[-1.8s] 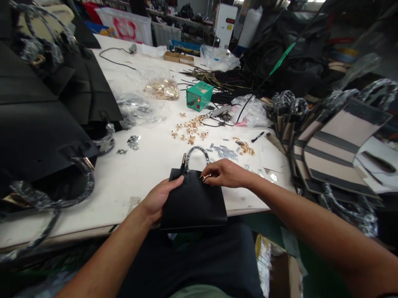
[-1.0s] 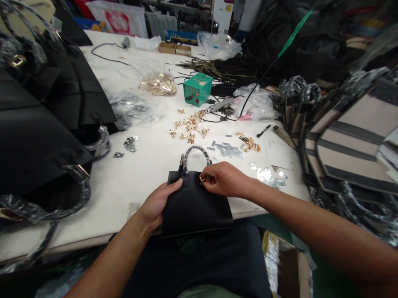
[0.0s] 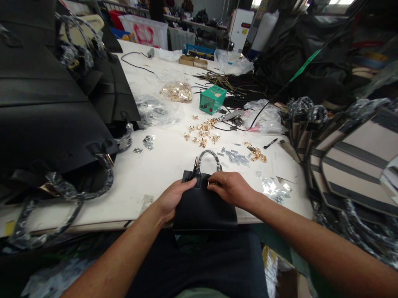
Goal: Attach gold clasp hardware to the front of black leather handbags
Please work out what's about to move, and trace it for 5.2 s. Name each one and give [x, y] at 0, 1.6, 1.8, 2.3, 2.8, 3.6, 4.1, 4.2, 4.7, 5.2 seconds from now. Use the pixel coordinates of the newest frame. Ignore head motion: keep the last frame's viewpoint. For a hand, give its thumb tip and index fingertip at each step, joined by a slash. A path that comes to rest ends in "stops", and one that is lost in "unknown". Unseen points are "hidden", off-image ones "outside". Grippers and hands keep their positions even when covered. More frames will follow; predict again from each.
black leather handbag: [205, 204] hidden [198, 214] [201, 213] [208, 201] [192, 209] [191, 211] [191, 212] [190, 214] [190, 215]
gold twist-lock clasp: [208, 182] hidden [206, 190] [209, 189] [214, 182] hidden hidden hidden hidden hidden
small gold strap fitting: hidden hidden hidden hidden [254, 153] [197, 187] stops

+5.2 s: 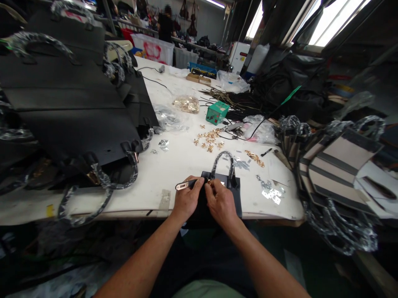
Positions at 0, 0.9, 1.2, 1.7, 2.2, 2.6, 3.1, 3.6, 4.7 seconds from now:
black leather handbag: [206, 204] [206, 203] [208, 203] [210, 202] [218, 193] [218, 195] [215, 197] [224, 203] [220, 200]
gold twist-lock clasp: hidden hidden hidden hidden [221, 178] [221, 178] [221, 179] [230, 188] [221, 183]
small gold strap fitting: hidden hidden hidden hidden [266, 158] [263, 162] [231, 178] [255, 188] [241, 187]
left hand: [202, 179]/[205, 183] [201, 179]/[206, 180] [202, 179]/[207, 180] [202, 178]/[205, 177] [200, 171]/[197, 171] [201, 172]/[199, 172] [201, 173]/[198, 174] [205, 176]/[202, 177] [206, 178]/[195, 165]
right hand: [208, 185]/[208, 190] [208, 183]/[206, 180] [208, 182]/[208, 178] [208, 179]/[208, 176] [267, 164]/[265, 163] [265, 162]/[265, 163] [234, 180]/[234, 181] [262, 189]/[257, 189] [241, 185]/[241, 188]

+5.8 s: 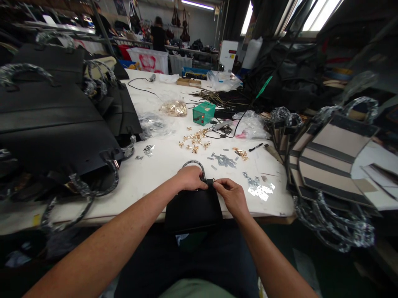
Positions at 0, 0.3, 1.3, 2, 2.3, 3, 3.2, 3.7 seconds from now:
small gold strap fitting: [213, 184] [210, 184] [212, 188] [210, 189] [210, 189] [211, 191] stops
left hand: [207, 188]/[200, 184] [206, 189]/[200, 188] [206, 190]/[201, 189] [206, 191]/[202, 187] [207, 191]/[203, 187] [207, 192]/[206, 189] [207, 192]/[204, 189] [208, 194]/[208, 191]
right hand: [216, 183]/[215, 185] [212, 185]/[212, 188] [214, 187]/[212, 186] [213, 192]/[211, 187] [214, 192]/[211, 190] [215, 194]/[213, 192] [215, 193]/[213, 193] [213, 196]/[218, 185]

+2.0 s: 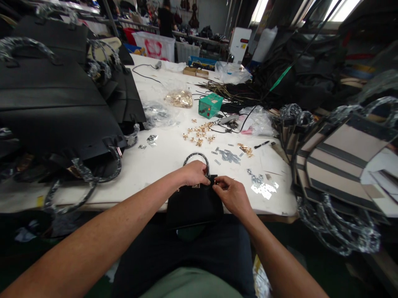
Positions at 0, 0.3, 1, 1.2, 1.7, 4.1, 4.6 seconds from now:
black leather handbag: [195, 204] [195, 202] [195, 202] [194, 202] [194, 202] [357, 163] [353, 164]
black leather handbag: [50, 108] [50, 108] [50, 108] [50, 108] [50, 108] hidden [31, 94]
left hand: [209, 185]/[205, 181] [210, 185]/[206, 181] [210, 186]/[209, 183] [210, 186]/[208, 183] [212, 188]/[212, 186] unknown
right hand: [216, 186]/[214, 181] [217, 187]/[214, 185] [218, 189]/[216, 186] [218, 188]/[216, 187] [216, 190]/[222, 180] [393, 144]/outside unknown

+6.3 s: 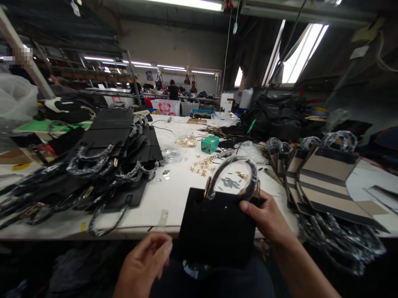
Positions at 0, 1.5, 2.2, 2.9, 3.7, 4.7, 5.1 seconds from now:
black leather handbag: [219, 228] [201, 211] [195, 222] [196, 220] stops
gold twist-lock clasp: hidden [211, 173] [195, 198] [194, 196] [194, 199] stops
right hand: [239, 206]/[238, 200] [212, 176]/[212, 174] [198, 200]/[197, 196] [197, 197]/[198, 197] [196, 201]/[198, 202] [198, 198]/[197, 199] [197, 197]/[196, 201]

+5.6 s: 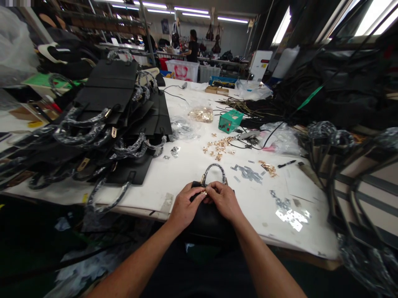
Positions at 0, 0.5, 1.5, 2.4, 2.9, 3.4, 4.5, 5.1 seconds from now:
black leather handbag: [207, 216] [206, 217] [210, 213] [206, 211] [206, 211] [205, 209] [207, 211] [209, 208]
gold twist-lock clasp: [205, 193] [204, 190] [224, 198] [217, 195] [216, 195] [215, 192] [212, 193] [218, 197]
right hand: [207, 187]/[206, 192] [208, 192]/[205, 191] [227, 199]/[227, 199] [220, 198]/[217, 198] [220, 199]/[214, 193] [220, 196]/[212, 191] [214, 196]/[210, 195] [212, 193]/[211, 192]

